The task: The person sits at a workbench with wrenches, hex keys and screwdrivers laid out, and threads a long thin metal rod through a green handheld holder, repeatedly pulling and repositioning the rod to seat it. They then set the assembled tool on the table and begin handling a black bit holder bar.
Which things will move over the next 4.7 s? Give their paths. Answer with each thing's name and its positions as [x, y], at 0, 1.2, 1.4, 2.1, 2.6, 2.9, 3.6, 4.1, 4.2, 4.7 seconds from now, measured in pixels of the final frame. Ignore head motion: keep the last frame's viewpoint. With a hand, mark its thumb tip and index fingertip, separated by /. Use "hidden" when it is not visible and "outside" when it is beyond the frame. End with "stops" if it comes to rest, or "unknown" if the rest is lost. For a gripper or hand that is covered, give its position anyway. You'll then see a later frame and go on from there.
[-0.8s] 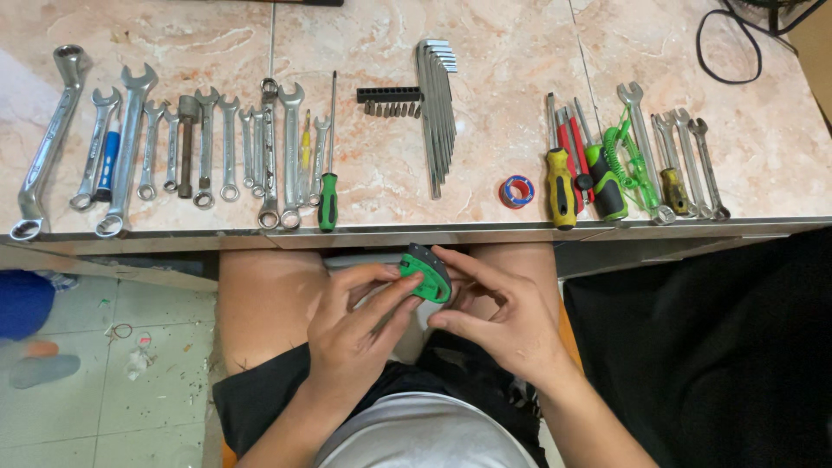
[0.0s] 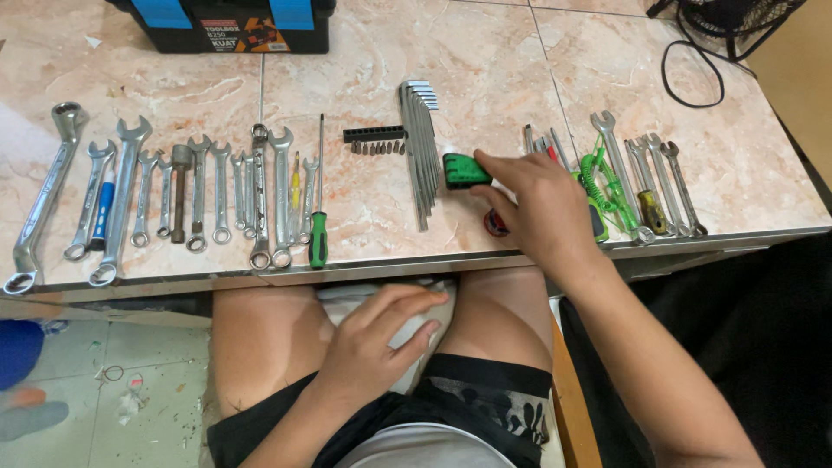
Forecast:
green and black hex key holder: [465, 170] [459, 138] stops
black bit holder bar: [374, 133] [374, 133] [374, 133] [374, 133] [377, 134] [376, 130] [374, 206] stops
left hand: [435, 328]/[438, 299] [404, 324]/[411, 304] [401, 327]/[401, 309] [352, 239]/[353, 227] [338, 134]/[338, 118] [346, 126]/[342, 123] [342, 215]/[334, 208] [380, 284]/[376, 266] [418, 352]/[410, 337] [417, 343]/[416, 333]
right hand: [478, 194]/[478, 157] [400, 311]/[397, 305] [400, 304]/[396, 299] [448, 190]/[441, 168] [413, 133]/[408, 119] [406, 129]/[407, 120] [410, 212]/[410, 197] [431, 213]/[421, 188] [439, 210]/[430, 187] [424, 181]/[423, 161]

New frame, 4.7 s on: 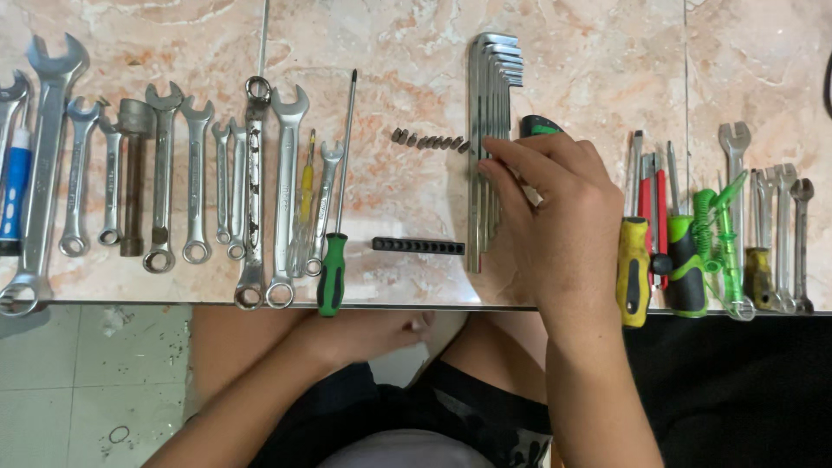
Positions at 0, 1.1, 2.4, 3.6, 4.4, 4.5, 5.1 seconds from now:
black bit holder bar: [417, 246] [432, 256] [428, 260] [425, 259] [426, 261] stops
small metal screwdriver bit: [464, 147] [480, 251] [462, 259] stops
left hand: [423, 337]/[422, 319] [394, 280]/[386, 240] [389, 277]/[389, 253] [388, 273]/[385, 254] [385, 277]/[388, 256] [384, 277]/[386, 255] [381, 284]/[384, 263]
right hand: [487, 168]/[493, 137] [501, 252]/[501, 234] [489, 269]/[484, 246] [475, 275]/[476, 250] [471, 268]/[476, 248] [475, 268]/[479, 248] [469, 164]/[473, 138]

